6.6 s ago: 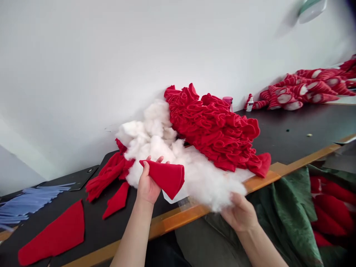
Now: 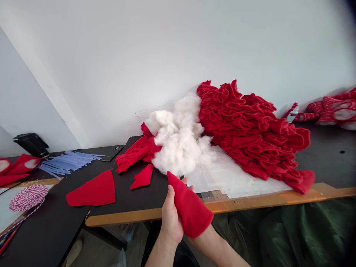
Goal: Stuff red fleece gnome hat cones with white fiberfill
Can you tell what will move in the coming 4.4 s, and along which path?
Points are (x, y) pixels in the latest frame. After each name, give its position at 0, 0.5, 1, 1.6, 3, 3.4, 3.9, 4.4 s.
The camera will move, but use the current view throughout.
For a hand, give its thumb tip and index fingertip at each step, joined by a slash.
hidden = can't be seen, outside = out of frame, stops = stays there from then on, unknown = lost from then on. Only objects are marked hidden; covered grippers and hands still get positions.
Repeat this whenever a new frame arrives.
red fleece hat cone: (190, 207) (192, 205) (181, 197) (183, 188) (213, 165) (208, 175) (187, 174) (184, 181)
medium white fiberfill clump: (204, 152) (204, 152) (204, 152) (204, 152) (241, 185) (221, 186) (197, 187) (197, 194)
left hand: (169, 185)/(175, 177) (171, 184)/(181, 178) (168, 183)/(176, 179) (176, 173)/(171, 168) (204, 152)/(213, 155) (200, 160)/(207, 161) (181, 165)/(191, 167) (177, 173)/(181, 167)

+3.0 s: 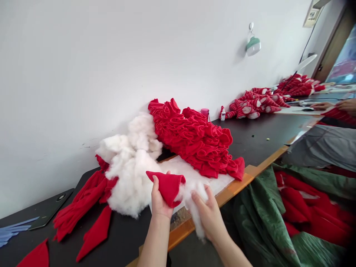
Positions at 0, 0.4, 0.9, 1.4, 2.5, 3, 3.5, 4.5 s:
red fleece hat cone: (169, 186) (162, 203) (140, 211) (137, 223) (149, 216) (147, 221) (134, 222) (137, 229)
medium white fiberfill clump: (193, 200) (176, 209) (155, 222) (155, 231) (157, 218) (156, 224) (144, 219) (152, 239)
small white fiberfill tuft: hidden hidden hidden hidden hidden hidden (171, 156) (163, 170)
left hand: (157, 175)/(168, 174) (151, 190)/(161, 184) (134, 202)/(146, 199) (126, 218)/(135, 203) (149, 226)/(142, 210) (150, 222)/(146, 219) (131, 225)/(125, 222) (128, 247)/(125, 242)
right hand: (194, 191)/(195, 187) (168, 224)/(151, 211) (157, 226)/(149, 217) (154, 229)/(147, 219) (160, 222)/(157, 204) (162, 236)/(148, 229) (176, 166)/(181, 154) (152, 232)/(146, 221)

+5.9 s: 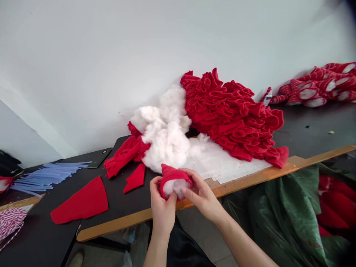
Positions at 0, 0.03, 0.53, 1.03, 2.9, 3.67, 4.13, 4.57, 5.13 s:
red fleece hat cone: (174, 179) (174, 180) (176, 183) (177, 181) (174, 193) (176, 192) (173, 194) stops
left hand: (173, 190)/(164, 180) (173, 190)/(165, 180) (168, 189)/(167, 186) (174, 190)/(170, 185) (158, 178)/(167, 173) (158, 180)/(167, 171) (153, 178)/(164, 172) (162, 184)/(165, 173) (158, 182)/(168, 174)
right hand: (184, 188)/(179, 173) (185, 187)/(180, 174) (184, 188)/(184, 185) (186, 184)/(184, 176) (179, 209)/(165, 200) (173, 208)/(159, 194) (179, 214)/(164, 205) (177, 208)/(161, 191) unknown

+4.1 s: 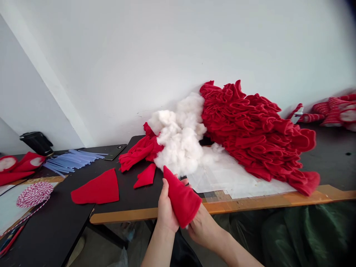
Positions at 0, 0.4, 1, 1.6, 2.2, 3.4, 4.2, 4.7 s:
red fleece hat cone: (182, 198) (185, 196) (185, 199) (179, 195) (186, 199) (184, 186) (170, 173) (190, 182)
medium white fiberfill clump: hidden hidden hidden hidden hidden (194, 196) (177, 177) (180, 180)
small white fiberfill tuft: (217, 148) (217, 148) (217, 148) (217, 148) (217, 148) (217, 148) (227, 146) hidden
left hand: (165, 178)/(176, 175) (173, 185)/(177, 176) (170, 183)/(179, 178) (168, 181)/(171, 176) (179, 187)/(176, 178) (180, 177)/(184, 176) (160, 165)/(166, 162) (185, 175)/(188, 174)
right hand: (187, 219)/(172, 207) (185, 212)/(172, 191) unknown

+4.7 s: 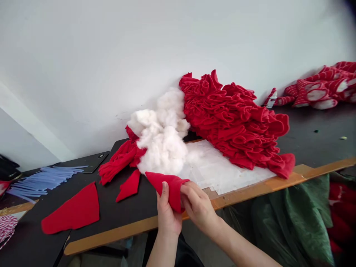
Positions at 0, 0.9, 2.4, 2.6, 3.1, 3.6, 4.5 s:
red fleece hat cone: (170, 189) (160, 184) (164, 193) (163, 191) (161, 204) (168, 200) (168, 206)
medium white fiberfill clump: (161, 188) (168, 197) (171, 204) (171, 208) hidden hidden hidden
left hand: (164, 182)/(170, 179) (157, 194)/(152, 188) (158, 205)/(157, 200) (140, 200)/(150, 193) (150, 190)/(157, 185) (162, 193)/(158, 181) (161, 194)/(161, 188)
right hand: (184, 192)/(175, 193) (178, 186)/(175, 178) (179, 193)/(169, 190) (180, 187)/(175, 187) (173, 220)/(163, 203) (175, 215)/(160, 198) (181, 211)/(174, 200)

